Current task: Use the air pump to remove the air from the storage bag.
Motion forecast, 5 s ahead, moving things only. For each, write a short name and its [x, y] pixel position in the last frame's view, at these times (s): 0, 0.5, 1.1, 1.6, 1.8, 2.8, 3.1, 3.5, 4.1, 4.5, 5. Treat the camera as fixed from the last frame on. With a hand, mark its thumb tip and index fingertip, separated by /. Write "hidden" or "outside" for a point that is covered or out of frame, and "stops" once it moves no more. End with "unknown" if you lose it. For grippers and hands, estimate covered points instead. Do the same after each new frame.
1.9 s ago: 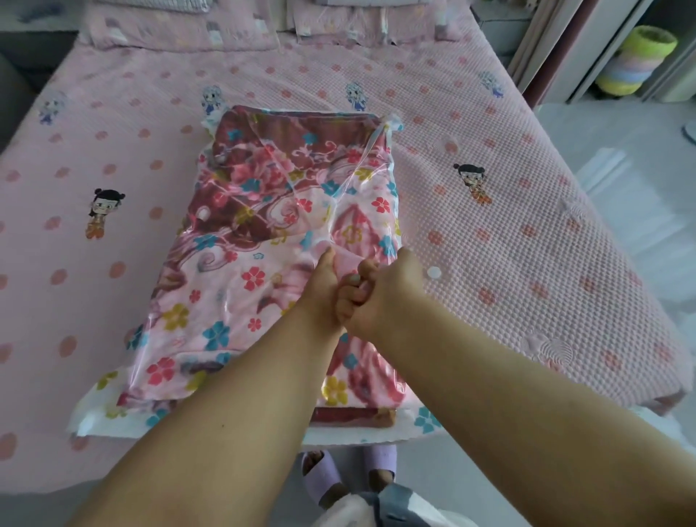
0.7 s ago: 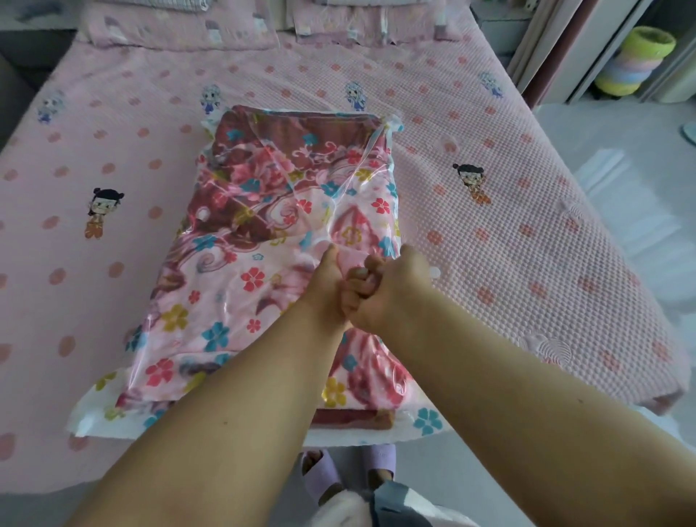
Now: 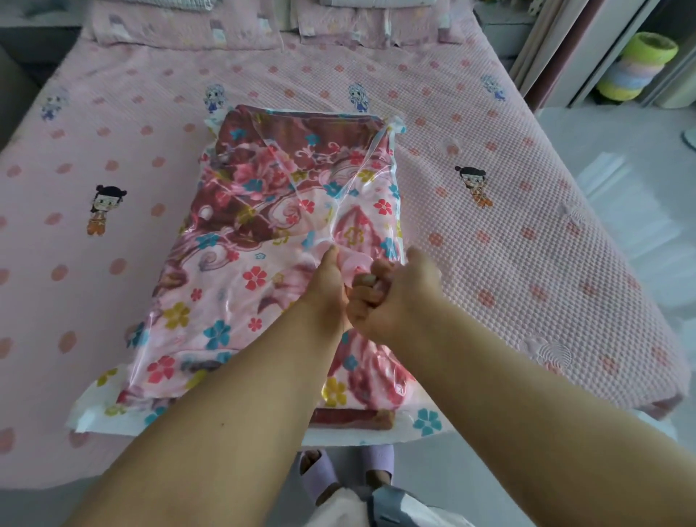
pink hand air pump: [350, 264] [346, 263] [346, 268] [348, 263] [347, 267] [348, 268] [348, 269] stops
left hand: [343, 245]/[374, 273] [337, 246]/[364, 272] [336, 250]/[363, 270] [337, 248]/[364, 273] [333, 248]/[361, 268] [338, 253]/[358, 283] [336, 251]/[364, 276] stops
right hand: [407, 247]/[391, 279] [408, 238]/[392, 278] [427, 266]/[418, 306] [397, 239]/[384, 271] [422, 268]/[418, 315] [412, 243]/[399, 285] [417, 260]/[405, 299] [411, 260]/[398, 297] [418, 268]/[412, 313] [413, 269]/[402, 321] [421, 272]/[412, 313]

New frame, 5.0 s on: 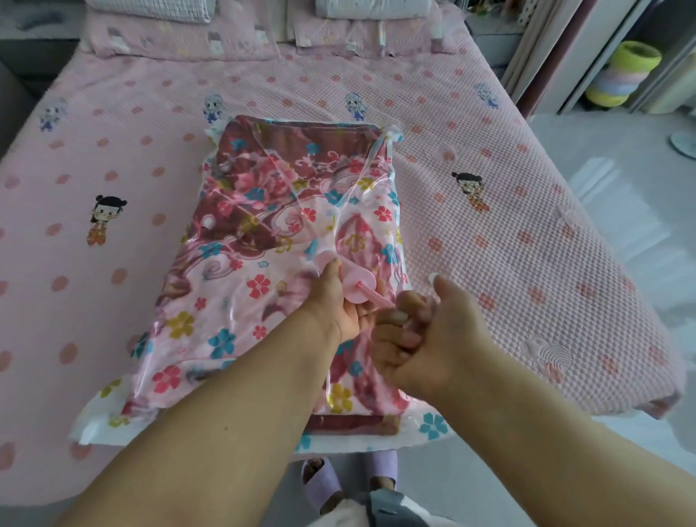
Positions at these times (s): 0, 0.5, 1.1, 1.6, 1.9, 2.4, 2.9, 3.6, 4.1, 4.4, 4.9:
left hand: [338, 258]/[366, 280] [342, 255]/[380, 287] [339, 255]/[371, 280] [335, 256]/[365, 277] [336, 254]/[366, 280] [340, 256]/[370, 282] [341, 258]/[364, 284] [340, 256]/[367, 279] [339, 260]/[373, 289] [342, 260]/[363, 277] [340, 255]/[368, 284]
right hand: [430, 277]/[424, 317] [412, 251]/[396, 286] [420, 267]/[416, 314] [431, 275]/[427, 322] [420, 275]/[413, 322] [432, 272]/[428, 315] [404, 251]/[391, 282] [430, 276]/[427, 316] [404, 254]/[389, 287] [424, 268]/[413, 306] [398, 251]/[384, 282]

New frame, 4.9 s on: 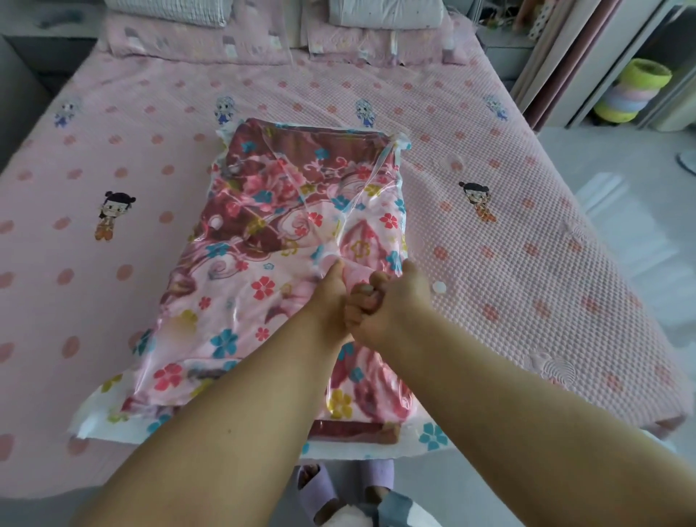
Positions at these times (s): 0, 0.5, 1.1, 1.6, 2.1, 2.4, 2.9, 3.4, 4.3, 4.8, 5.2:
right hand: [404, 258]/[389, 289] [403, 270]/[394, 305] [426, 275]/[414, 313] [409, 255]/[390, 292] [440, 253]/[413, 308] [420, 251]/[397, 292] [422, 257]/[407, 304] [430, 281]/[422, 333] [429, 275]/[418, 315] [405, 250]/[393, 283] [404, 250]/[392, 288]

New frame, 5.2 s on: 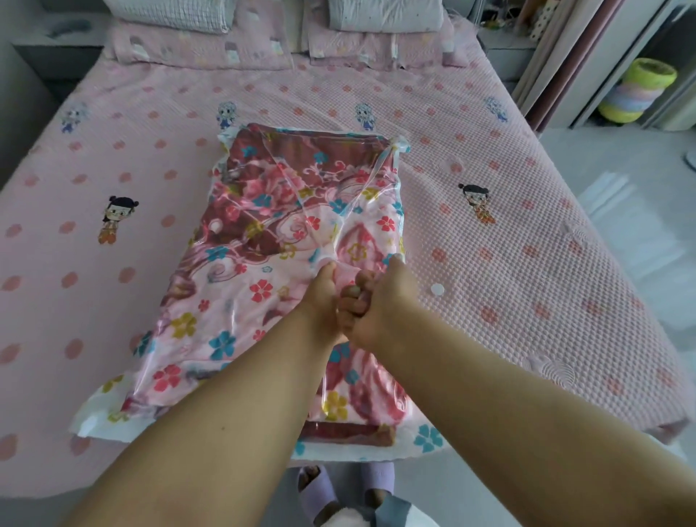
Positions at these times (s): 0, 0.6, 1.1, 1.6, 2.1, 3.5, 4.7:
left hand: [334, 267]/[366, 287] [336, 265]/[347, 283] [337, 263]/[365, 285] [337, 266]/[359, 289] [341, 260]/[357, 278] [347, 259]/[366, 274] [350, 258]/[364, 278]
right hand: [394, 253]/[380, 291] [409, 284]/[403, 331] [404, 270]/[392, 304] [385, 259]/[372, 288] [396, 259]/[386, 291] [416, 255]/[410, 284] [423, 265]/[415, 289]

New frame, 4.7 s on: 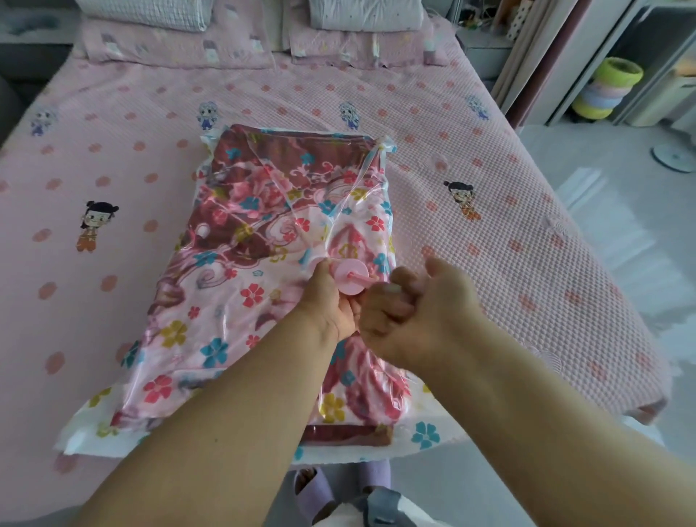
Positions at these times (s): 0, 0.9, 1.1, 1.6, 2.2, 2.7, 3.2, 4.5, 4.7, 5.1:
pink hand air pump: [345, 274] [345, 273] [345, 282] [344, 275] [344, 280] [343, 288] [348, 277] [334, 277] [332, 287] [331, 280]
left hand: [346, 259]/[360, 278] [338, 262]/[354, 277] [341, 267]/[363, 280] [337, 260]/[359, 277] [340, 263]/[363, 281] [333, 267]/[362, 286] [342, 264]/[365, 282] [325, 265]/[357, 286] [323, 271]/[350, 288] [323, 263]/[347, 282]
right hand: [421, 264]/[416, 288] [388, 254]/[380, 273] [433, 277]/[434, 315] [417, 263]/[413, 291] [402, 262]/[402, 296] [427, 285]/[427, 333] [407, 261]/[399, 287] [385, 251]/[373, 283] [407, 287]/[404, 334] [401, 285]/[377, 293]

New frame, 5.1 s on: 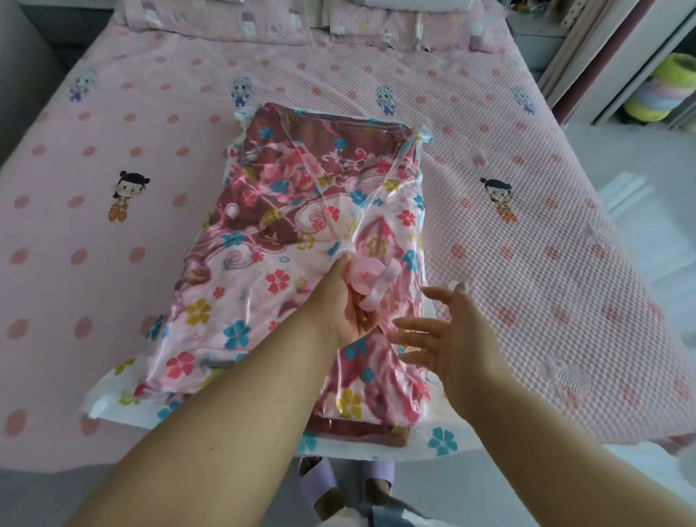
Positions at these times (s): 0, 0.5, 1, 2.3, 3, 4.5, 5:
pink hand air pump: [363, 275] [379, 233] [365, 203] [370, 199] [362, 203] [356, 199] [430, 218]
left hand: [357, 256]/[380, 278] [366, 213]/[380, 253] [337, 260]/[330, 248] [350, 259]/[343, 260] [348, 264]/[339, 264] [355, 253]/[349, 236] [391, 266]/[388, 237]
right hand: [441, 288]/[414, 293] [374, 259]/[376, 248] [345, 221]/[360, 201] [346, 216]/[364, 207] [342, 225]/[354, 208] [349, 232]/[355, 213] [447, 222]/[429, 223]

